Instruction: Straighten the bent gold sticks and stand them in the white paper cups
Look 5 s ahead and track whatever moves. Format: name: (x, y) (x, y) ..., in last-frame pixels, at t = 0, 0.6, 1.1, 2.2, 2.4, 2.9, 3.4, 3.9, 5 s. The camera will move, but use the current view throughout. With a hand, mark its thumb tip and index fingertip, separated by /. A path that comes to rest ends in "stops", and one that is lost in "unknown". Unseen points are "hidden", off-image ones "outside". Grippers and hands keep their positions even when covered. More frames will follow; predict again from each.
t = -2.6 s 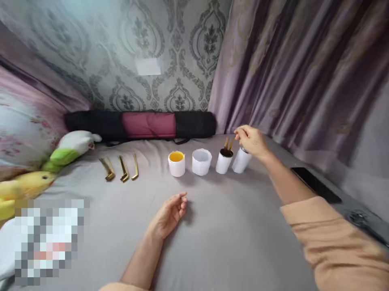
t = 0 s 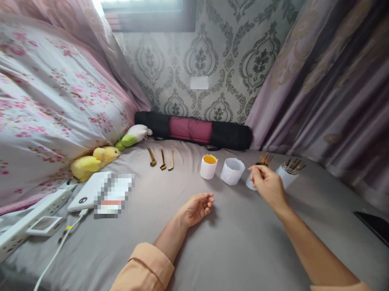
left hand: (210, 196)/(212, 195) (211, 198)/(212, 195) (211, 198)/(212, 195) (190, 180)/(190, 178) (189, 178)/(187, 177) (184, 176)/(182, 176) (179, 175)/(179, 175) (174, 172)/(174, 172) (172, 168)/(173, 169)
right hand: (253, 168)/(249, 171) (224, 186)/(223, 193) (225, 189)/(222, 198) (225, 191)/(221, 199) stops

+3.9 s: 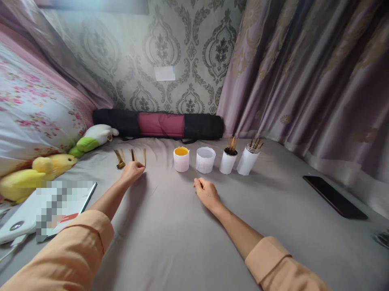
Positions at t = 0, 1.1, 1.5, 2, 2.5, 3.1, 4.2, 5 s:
left hand: (144, 169)/(145, 169) (142, 166)/(144, 167) (143, 167)/(144, 167) (142, 167)/(144, 167) (142, 167)/(144, 167) (144, 166)/(144, 167) (143, 164)/(144, 166) (145, 160)/(147, 163)

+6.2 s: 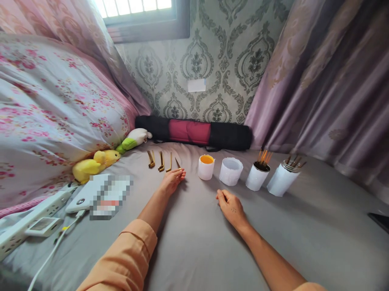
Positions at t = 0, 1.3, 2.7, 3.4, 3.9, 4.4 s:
thin gold stick: (179, 165) (187, 171) (209, 167) (223, 181) (226, 186) (224, 188)
left hand: (183, 171)/(184, 170) (195, 183)/(196, 181) (200, 192)/(207, 186) (203, 197)/(210, 192) (204, 198)/(208, 196) (203, 198)/(209, 196)
right hand: (219, 192)/(218, 200) (219, 192)/(217, 199) (220, 191)/(217, 192) stops

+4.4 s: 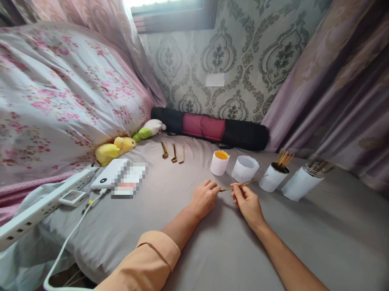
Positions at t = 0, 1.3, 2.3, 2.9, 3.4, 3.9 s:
thin gold stick: (239, 185) (246, 184) stops
left hand: (217, 192)/(223, 191) (221, 187)/(223, 188) (225, 195)/(228, 195) (228, 199)/(230, 198) stops
right hand: (235, 187)/(231, 186) (242, 184)/(236, 186) (245, 185)/(239, 187) (244, 185)/(237, 189) (245, 184)/(239, 189) (253, 181)/(245, 185)

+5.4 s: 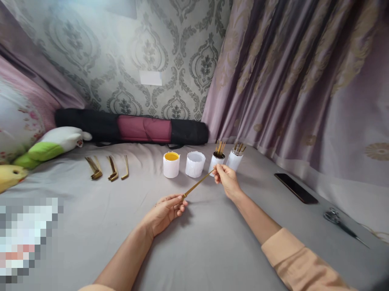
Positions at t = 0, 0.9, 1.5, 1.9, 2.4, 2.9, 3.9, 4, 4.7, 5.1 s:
thin gold stick: (200, 182) (212, 176) (233, 158) (242, 148) (238, 145) (233, 145) (224, 148) stops
right hand: (217, 164)/(214, 168) (231, 158)/(229, 163) (256, 142)/(252, 148) (267, 131)/(262, 137) (258, 126)/(253, 130) (244, 128)/(241, 133) (231, 139)/(228, 142) (230, 140)/(227, 143) (228, 143)/(225, 147) (229, 144)/(225, 147)

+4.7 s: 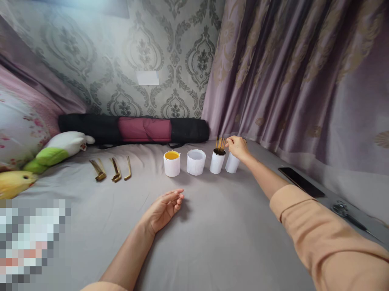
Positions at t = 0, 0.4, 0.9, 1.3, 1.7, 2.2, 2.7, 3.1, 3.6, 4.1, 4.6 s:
right hand: (228, 140)/(225, 143) (229, 140)/(225, 143) (230, 140)/(226, 143) (232, 140)/(228, 144) (236, 141)/(232, 144) (235, 146)/(232, 150) (220, 160)/(217, 165) (202, 169)/(199, 175) (191, 176)/(189, 184) stops

